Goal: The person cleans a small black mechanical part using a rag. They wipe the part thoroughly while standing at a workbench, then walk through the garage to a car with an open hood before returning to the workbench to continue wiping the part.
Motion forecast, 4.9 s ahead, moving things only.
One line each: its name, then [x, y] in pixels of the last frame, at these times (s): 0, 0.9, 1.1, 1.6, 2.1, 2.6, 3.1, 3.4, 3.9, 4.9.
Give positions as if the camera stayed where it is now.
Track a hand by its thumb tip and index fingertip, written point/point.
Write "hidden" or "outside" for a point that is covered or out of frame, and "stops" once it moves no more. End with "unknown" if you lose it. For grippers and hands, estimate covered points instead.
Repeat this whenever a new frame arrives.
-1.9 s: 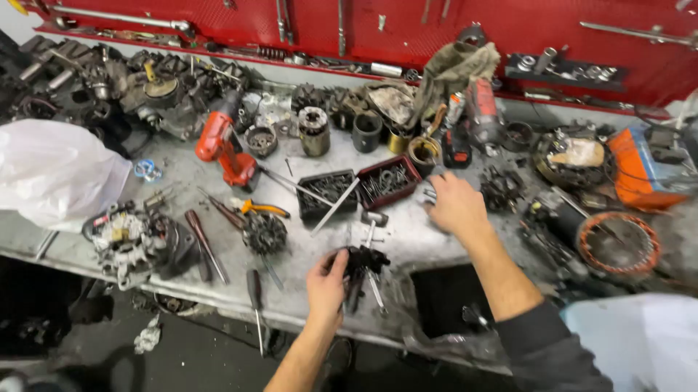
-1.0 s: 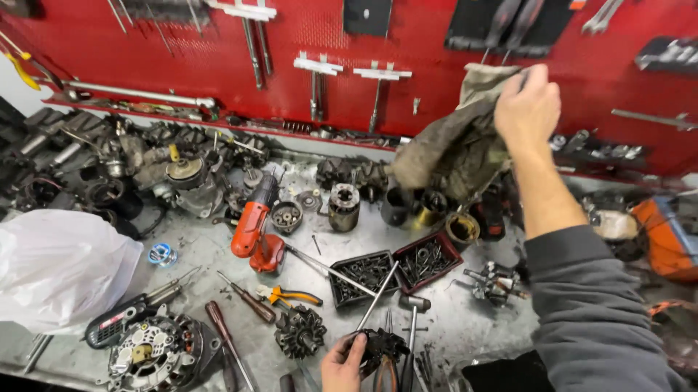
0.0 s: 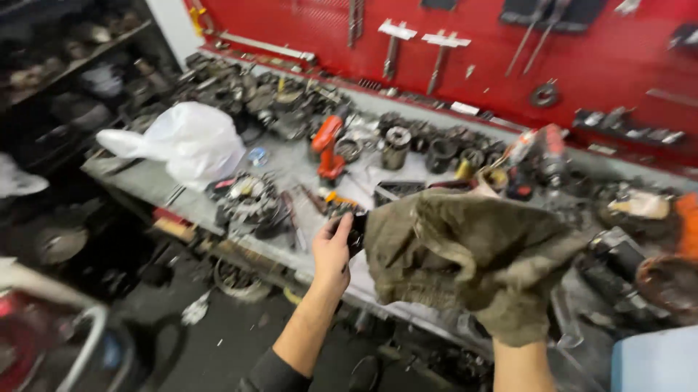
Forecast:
dirty olive-brown rag: [469, 256] [334, 294] [315, 312] [255, 308] [234, 347] [267, 330] [272, 349] [259, 360] [269, 347] [261, 356]
small black mechanical part: [353, 231] [276, 267] hidden hidden hidden hidden hidden hidden hidden hidden
left hand: [346, 217]/[351, 216] [272, 266]/[283, 264] [243, 304]/[225, 264] [195, 253]/[185, 241] [245, 309]/[246, 304] [244, 308]/[264, 292] [263, 337]/[272, 323] [254, 348]/[262, 332] [255, 340]/[260, 334] [254, 358]/[262, 339]
right hand: [492, 234]/[487, 208] [347, 284]/[335, 268] [307, 290]/[301, 278] [247, 311]/[269, 305] [221, 336]/[260, 302] [259, 333]/[265, 320] [265, 339]/[283, 332] [241, 359]/[277, 340] [247, 349]/[273, 330] [256, 358]/[272, 341]

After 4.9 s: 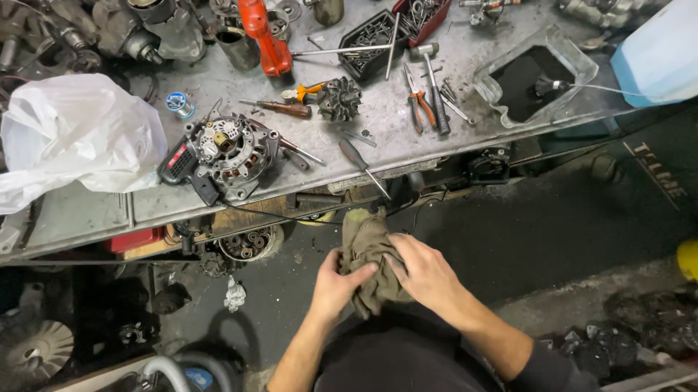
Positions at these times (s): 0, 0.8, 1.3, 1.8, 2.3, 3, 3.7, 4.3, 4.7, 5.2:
dirty olive-brown rag: [371, 261] [356, 243] [349, 252] [346, 239] [346, 239] [342, 246] [336, 244] [338, 254] [350, 253] [352, 257]
left hand: [373, 265]/[360, 250] [361, 273]/[348, 261] [355, 270]/[345, 261] [345, 267]/[335, 267] [344, 269]/[338, 263] [351, 281]/[349, 282] [344, 264]/[328, 259] [312, 265]/[320, 253] [340, 270]/[343, 257] [350, 267]/[347, 251]
right hand: [384, 261]/[386, 239] [371, 249]/[378, 234] [372, 246]/[376, 235] [360, 249]/[371, 233] [360, 250]/[371, 233] [363, 254]/[370, 236] [359, 247]/[365, 240] [362, 256]/[373, 246] [375, 294]/[368, 262] [375, 273]/[385, 247]

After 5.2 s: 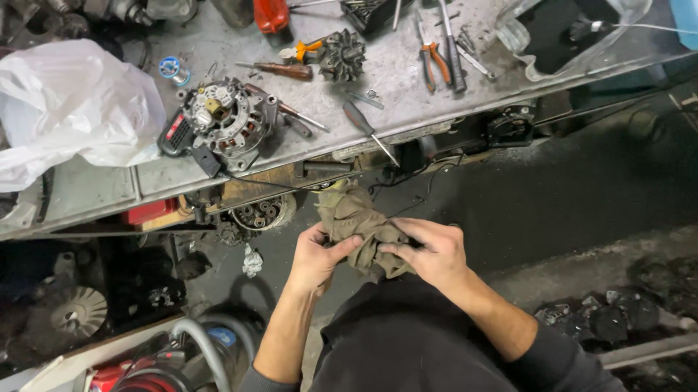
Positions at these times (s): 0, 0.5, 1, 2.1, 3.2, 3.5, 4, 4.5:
dirty olive-brown rag: [360, 229] [372, 222] [379, 222] [407, 230] outside outside outside outside
left hand: [357, 239]/[355, 222] [365, 232]/[353, 217] [360, 220]/[365, 214] [403, 218]/[397, 214] outside outside outside outside
right hand: [384, 246]/[395, 218] [394, 244]/[398, 220] [391, 254]/[390, 224] [422, 224]/[409, 195] outside outside outside [220, 391]/outside

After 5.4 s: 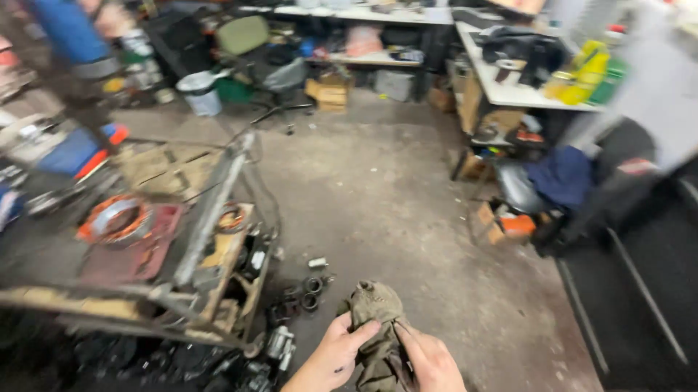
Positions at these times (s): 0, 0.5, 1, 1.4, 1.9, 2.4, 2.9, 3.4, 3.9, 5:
dirty olive-brown rag: [378, 332] [284, 341] outside outside outside outside outside outside outside outside
left hand: [374, 323]/[382, 315] [288, 347]/[289, 337] outside outside outside outside outside outside outside outside
right hand: [398, 366]/[400, 330] [322, 346]/[305, 323] outside outside outside outside outside outside outside outside

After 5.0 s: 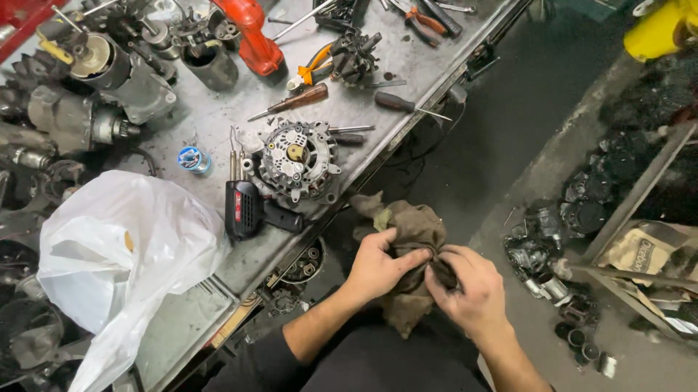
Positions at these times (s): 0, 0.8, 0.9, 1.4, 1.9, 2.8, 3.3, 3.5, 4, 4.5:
dirty olive-brown rag: [409, 256] [421, 253] [422, 254] [423, 263] [419, 283] [407, 295] [410, 291] [419, 285] [415, 278] [414, 279]
left hand: [425, 253]/[423, 240] [427, 255]/[432, 240] [430, 263]/[432, 247] [429, 287]/[421, 271] [426, 276]/[410, 277] [394, 270]/[397, 281] [406, 257]/[387, 268] [417, 250]/[399, 254] [420, 269]/[421, 255] [400, 252]/[410, 246]
right hand: [429, 269]/[443, 253] [444, 249]/[451, 241] [447, 253]/[453, 243] [446, 287]/[457, 269] [443, 274]/[455, 259] [437, 315]/[427, 274] [421, 305]/[439, 293] [432, 287]/[440, 277] [434, 274]/[422, 262] [448, 274]/[427, 251]

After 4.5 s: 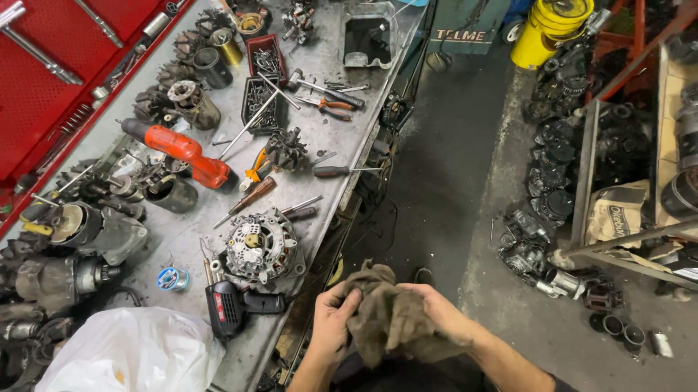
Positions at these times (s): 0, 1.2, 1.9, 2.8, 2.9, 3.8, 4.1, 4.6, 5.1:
dirty olive-brown rag: [393, 316] [408, 325] [404, 326] [401, 325] [397, 315] [436, 321] [416, 317] [403, 324] [401, 320]
small black mechanical part: hidden hidden hidden hidden hidden [396, 313] [343, 284] [350, 284] [356, 286]
left hand: [366, 295]/[375, 286] [376, 297]/[379, 292] [384, 314]/[385, 288] [354, 280]/[353, 304] [342, 270]/[338, 282] [384, 313]/[391, 290] [321, 275]/[337, 267] [325, 272]/[345, 268] [343, 279]/[343, 272]
right hand: [423, 300]/[401, 287] [386, 321]/[380, 321] [386, 314]/[376, 311] [400, 291]/[387, 293] [410, 288]/[396, 290] [424, 275]/[400, 268] [413, 289]/[389, 275] [389, 336]/[383, 317] [401, 326]/[380, 301]

